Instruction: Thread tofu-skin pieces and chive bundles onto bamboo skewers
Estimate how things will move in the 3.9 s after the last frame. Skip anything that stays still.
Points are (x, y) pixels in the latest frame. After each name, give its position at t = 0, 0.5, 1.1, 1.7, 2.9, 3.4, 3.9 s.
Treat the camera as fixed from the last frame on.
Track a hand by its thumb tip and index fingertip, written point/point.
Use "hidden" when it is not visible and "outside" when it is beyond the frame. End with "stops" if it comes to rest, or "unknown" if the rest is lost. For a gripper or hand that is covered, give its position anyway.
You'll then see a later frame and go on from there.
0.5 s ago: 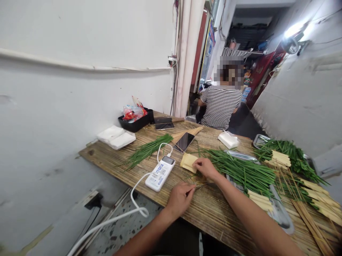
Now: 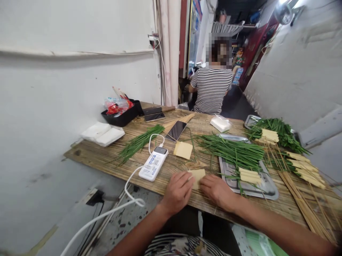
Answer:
tofu-skin sheet: (197, 178) (203, 177) (203, 177) (201, 177) (207, 180) (208, 185) (208, 185)
small bundle of chives: hidden hidden hidden hidden (256, 152) (262, 162) (266, 162)
left hand: (190, 185)/(197, 179) (195, 189)/(201, 183) (195, 189)/(200, 183) (195, 189)/(199, 183) (201, 182)/(210, 177) (265, 163)/(265, 167) (277, 161)/(262, 166)
right hand: (201, 187)/(199, 191) (249, 160)/(249, 165) (254, 164)/(253, 164) (259, 160)/(258, 162) (270, 159)/(266, 160) (270, 167)/(261, 160) (281, 164)/(277, 147)

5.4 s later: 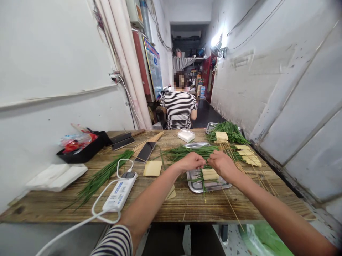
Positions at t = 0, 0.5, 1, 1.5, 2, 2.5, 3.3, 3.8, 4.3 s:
small bundle of chives: (206, 163) (206, 163) (207, 158) (203, 157) (201, 158) (198, 156) (198, 157) stops
left hand: (206, 163)/(202, 169) (204, 162)/(202, 168) (204, 155)/(202, 163) (199, 158)/(199, 163) (200, 155)/(198, 160) (193, 153)/(193, 158) (196, 157)/(197, 162) (197, 157)/(196, 164) (195, 157)/(193, 165)
right hand: (208, 162)/(211, 167) (206, 162)/(211, 168) (209, 154)/(213, 161) (208, 157)/(209, 159) (205, 154)/(206, 158) (203, 150)/(207, 159) (198, 159)/(204, 165) (198, 156)/(199, 160) (194, 155)/(197, 156)

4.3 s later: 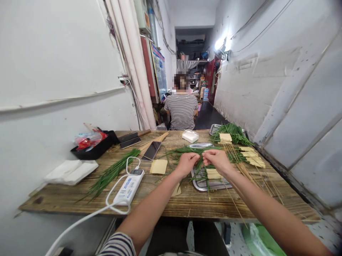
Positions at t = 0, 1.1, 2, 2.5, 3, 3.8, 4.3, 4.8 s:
tofu-skin sheet: (176, 190) (176, 190) (176, 190) (176, 190) (176, 190) (172, 182) stops
small bundle of chives: (201, 156) (192, 167) (181, 164) (178, 172) (167, 184) (173, 187) stops
left hand: (201, 156)/(199, 163) (195, 167)/(189, 174) unknown
right hand: (200, 154)/(202, 154) (199, 164)/(197, 167) (186, 170)/(182, 171) (183, 172)/(180, 165) (173, 180)/(172, 180) (175, 185)/(173, 187) (176, 188)/(176, 193) (177, 194)/(179, 198)

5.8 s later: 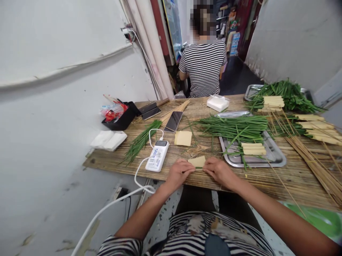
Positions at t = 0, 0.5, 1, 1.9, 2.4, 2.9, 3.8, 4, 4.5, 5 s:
left hand: (195, 169)/(197, 170) (193, 172)/(198, 167) (197, 177)/(202, 172) (198, 173)/(202, 173) (198, 176)/(201, 172) (199, 175)/(201, 172) (198, 168)/(198, 172) stops

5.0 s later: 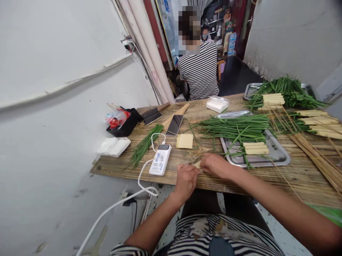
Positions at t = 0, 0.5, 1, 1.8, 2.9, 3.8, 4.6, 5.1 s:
tofu-skin sheet: (197, 166) (196, 166) (196, 165) (196, 166) (194, 164) (199, 163) (200, 159) (199, 158)
bamboo skewer with tofu-skin rolls: (256, 149) (256, 149) (256, 149) (256, 149) (256, 149) (256, 149) (279, 146) (214, 171)
left hand: (198, 171)/(201, 175) (199, 174)/(201, 172) (198, 174)/(200, 171) (197, 173)/(199, 170) (197, 170)/(198, 167) (196, 167)/(198, 165) (196, 164)/(201, 161) (197, 161)/(199, 162)

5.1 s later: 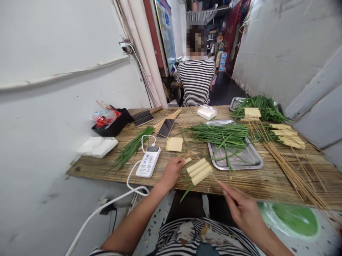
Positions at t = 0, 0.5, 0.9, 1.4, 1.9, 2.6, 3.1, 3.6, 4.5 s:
bamboo skewer with tofu-skin rolls: (199, 171) (192, 175) (191, 174) (191, 174) (190, 173) (187, 168) (189, 170) (197, 165) (198, 165)
left hand: (185, 163)/(187, 165) (185, 163)/(187, 163) (184, 163)/(188, 163) (184, 163)/(188, 163) (184, 163)/(188, 165) (184, 162)/(187, 166) (184, 164)/(187, 165) (190, 161)/(193, 160) (188, 167)/(190, 163)
right hand: (227, 194)/(217, 181) (213, 193)/(204, 184) (212, 192)/(203, 184) (211, 191)/(203, 183) (210, 190)/(201, 182) (206, 182)/(199, 177) (251, 176)/(245, 177) (304, 182)/(302, 187) (309, 189)/(307, 192)

